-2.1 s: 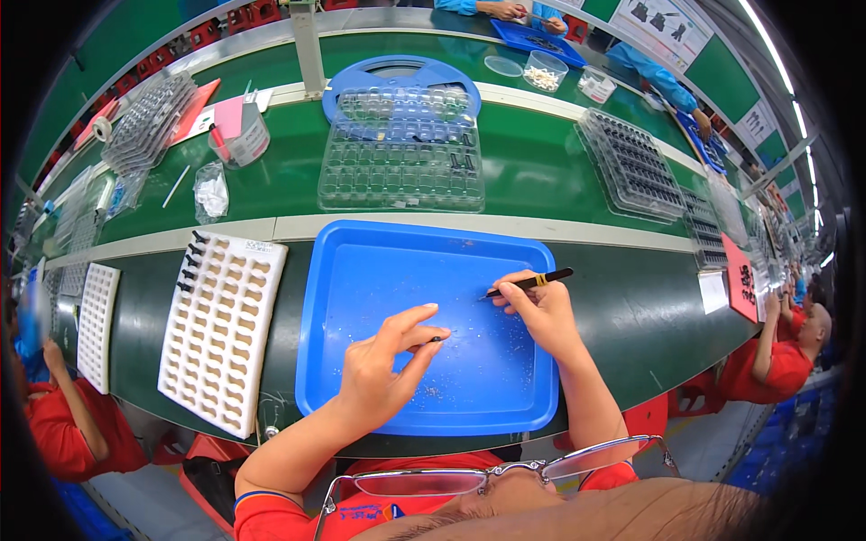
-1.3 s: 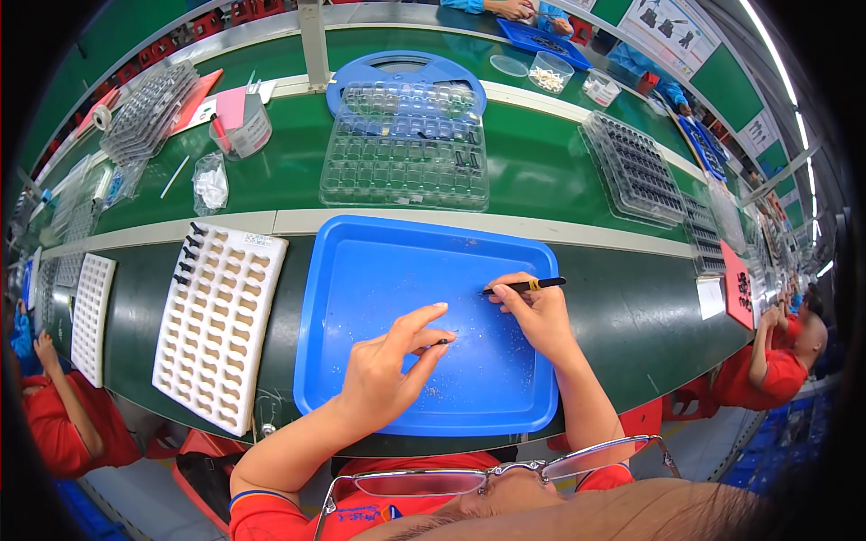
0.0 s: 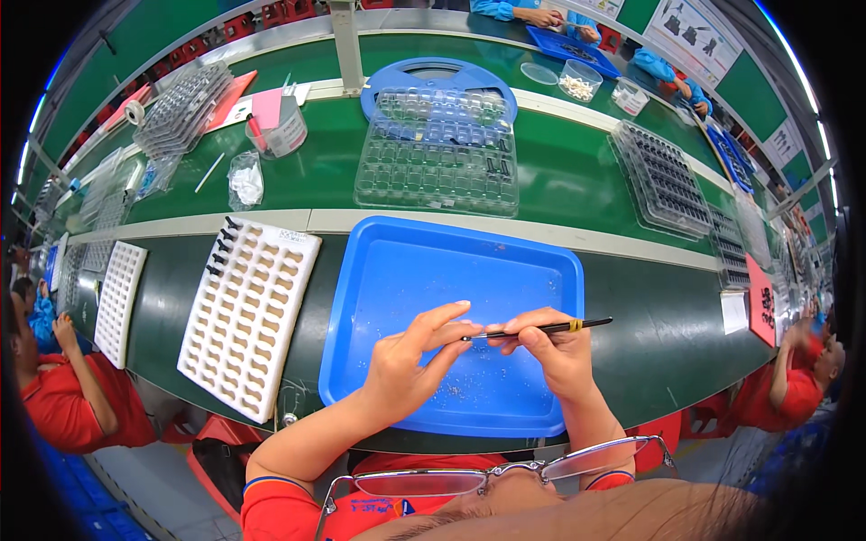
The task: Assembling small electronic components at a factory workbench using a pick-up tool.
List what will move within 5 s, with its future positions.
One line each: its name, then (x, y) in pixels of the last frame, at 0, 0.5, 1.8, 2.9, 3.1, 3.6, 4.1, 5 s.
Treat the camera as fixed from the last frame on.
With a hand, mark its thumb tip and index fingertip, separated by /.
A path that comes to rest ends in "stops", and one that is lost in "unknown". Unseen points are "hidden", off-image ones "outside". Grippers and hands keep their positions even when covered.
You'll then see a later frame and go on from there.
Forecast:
black tweezers with yellow band: (541, 329) (540, 330) (542, 335) (511, 336) stops
small black plastic component: (464, 338) (465, 339) (469, 344) (478, 359) stops
left hand: (462, 345)/(462, 305) (461, 346)/(461, 307) (465, 351)/(467, 315) (471, 362)/(487, 330) stops
right hand: (523, 331)/(509, 328) (519, 335)/(503, 329) (525, 339)/(510, 337) (485, 359)/(485, 345) stops

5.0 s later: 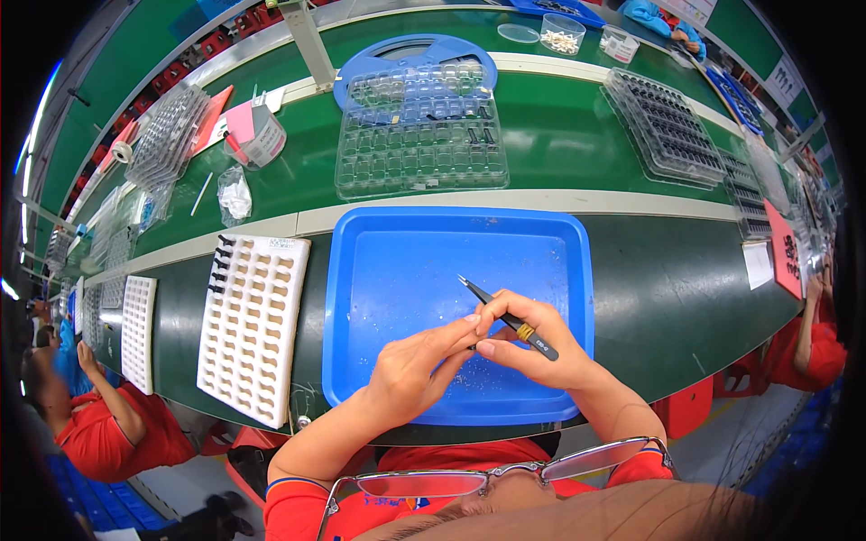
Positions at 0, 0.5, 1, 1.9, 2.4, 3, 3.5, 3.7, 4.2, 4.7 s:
black tweezers with yellow band: (510, 319) (550, 292) (550, 285) (550, 287) (547, 286) (548, 323) (540, 320) (539, 320) (545, 317) (504, 319)
small black plastic component: (472, 348) (459, 336) (457, 333) (454, 333) (454, 333) (454, 334) (453, 335) (453, 334) (457, 338) (468, 344)
left hand: (467, 350)/(474, 317) (459, 340)/(460, 305) (460, 340)/(460, 303) (461, 340)/(461, 301) (461, 340)/(461, 301) (456, 341)/(453, 298) (458, 341)/(451, 298) (457, 341)/(452, 298) (459, 342)/(456, 306) (466, 345)/(471, 309)
right hand: (482, 346)/(482, 332) (528, 299)/(519, 296) (524, 293)/(520, 284) (525, 293)/(520, 286) (522, 291)/(518, 286) (531, 331)/(514, 319) (520, 327)/(506, 320) (520, 329)/(504, 318) (535, 323)/(516, 309) (480, 344)/(473, 320)

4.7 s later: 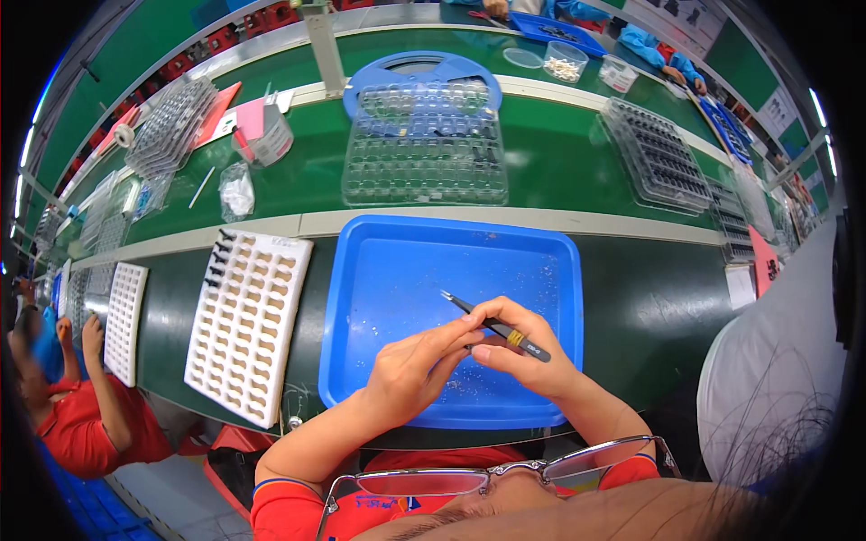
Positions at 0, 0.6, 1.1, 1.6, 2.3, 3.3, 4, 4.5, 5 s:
black tweezers with yellow band: (498, 327) (493, 328) (556, 280) (541, 283) (542, 289) (560, 266) (591, 257) (593, 251) (598, 251)
small black plastic component: (468, 348) (456, 342) (463, 313) (226, 267) hidden (205, 300) stops
left hand: (460, 353)/(469, 317) (455, 348)/(460, 320) (455, 333)/(460, 300) (230, 282)/(211, 259) (202, 290)/(187, 271) (352, 508)/(340, 499) (427, 483)/(399, 458) (430, 347)/(407, 323) (575, 377)/(588, 377)
right hand: (476, 350)/(469, 328) (468, 360)/(459, 329) (529, 275)/(522, 264) (525, 285)/(516, 275) (518, 289)/(511, 278) (537, 263)/(531, 254) (574, 244)/(570, 236) (582, 242)/(580, 237) (595, 243)/(592, 237)

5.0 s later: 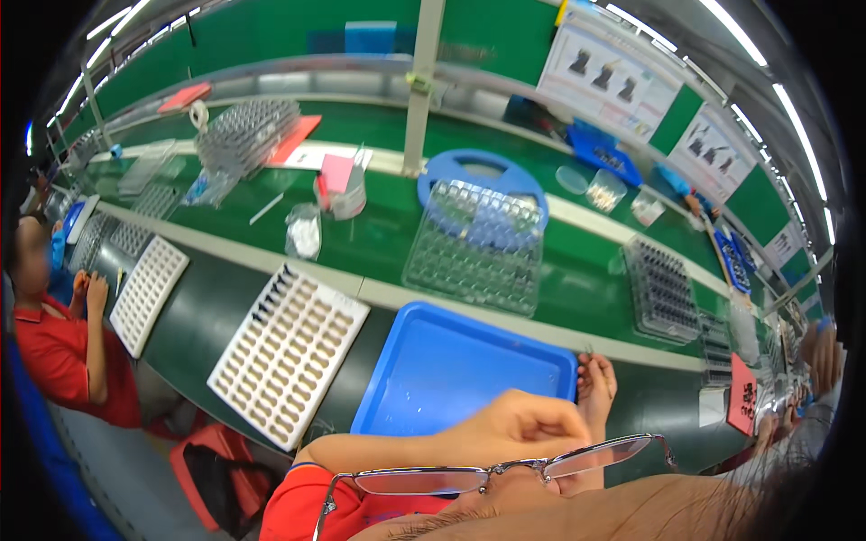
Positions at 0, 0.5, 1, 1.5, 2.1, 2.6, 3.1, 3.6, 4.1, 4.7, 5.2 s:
black tweezers with yellow band: (595, 368) (595, 366) (596, 368) (599, 370) (604, 370) (593, 368) (578, 376) (563, 375) (553, 382) (545, 375) (568, 394)
small black plastic component: hidden hidden hidden hidden hidden hidden (496, 333) (471, 391) (472, 399) (475, 399) (485, 409)
left hand: (578, 449)/(582, 452) (588, 427)/(592, 436) (591, 439)/(598, 439) (585, 417)/(595, 423) (526, 264)/(526, 262) (493, 268)/(492, 259) (491, 327)/(482, 328) (471, 379)/(470, 376) (472, 408)/(480, 390) (476, 405)/(479, 393) (484, 416)/(490, 406)
right hand: (595, 361)/(594, 356) (595, 366)/(595, 359) (596, 363)/(595, 357) (593, 364)/(596, 351) (604, 362)/(587, 354) (596, 360)/(575, 352) (575, 370)/(565, 371) (541, 375)/(537, 374) (532, 382)/(531, 376) (527, 376)/(528, 373) (547, 394)/(543, 384)

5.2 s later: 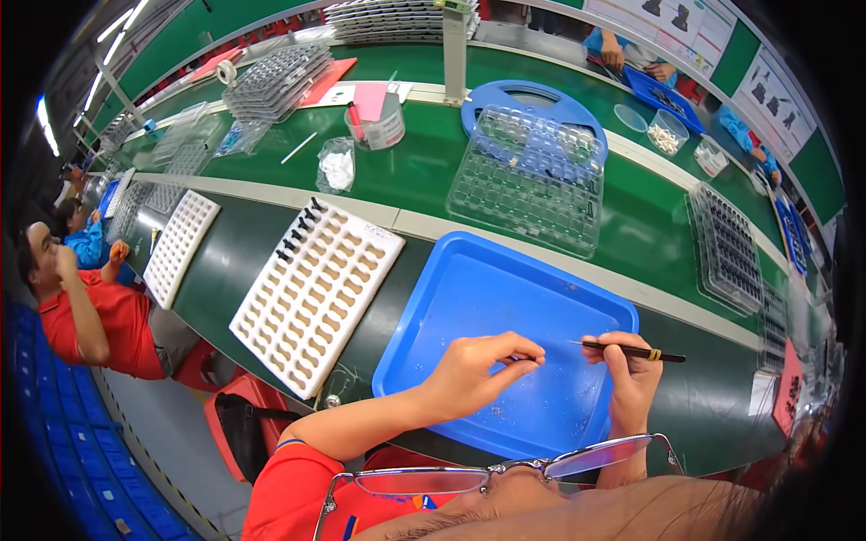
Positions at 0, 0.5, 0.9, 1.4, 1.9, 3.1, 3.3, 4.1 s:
black tweezers with yellow band: (631, 350) (598, 369) (596, 371) (595, 372) (613, 364) (610, 339) (608, 338) (603, 341)
right hand: (607, 348)/(602, 335) (582, 368)/(572, 361) (574, 375)/(566, 362) (570, 376)/(562, 363) (596, 364)/(585, 353) (586, 339)/(583, 334) stops

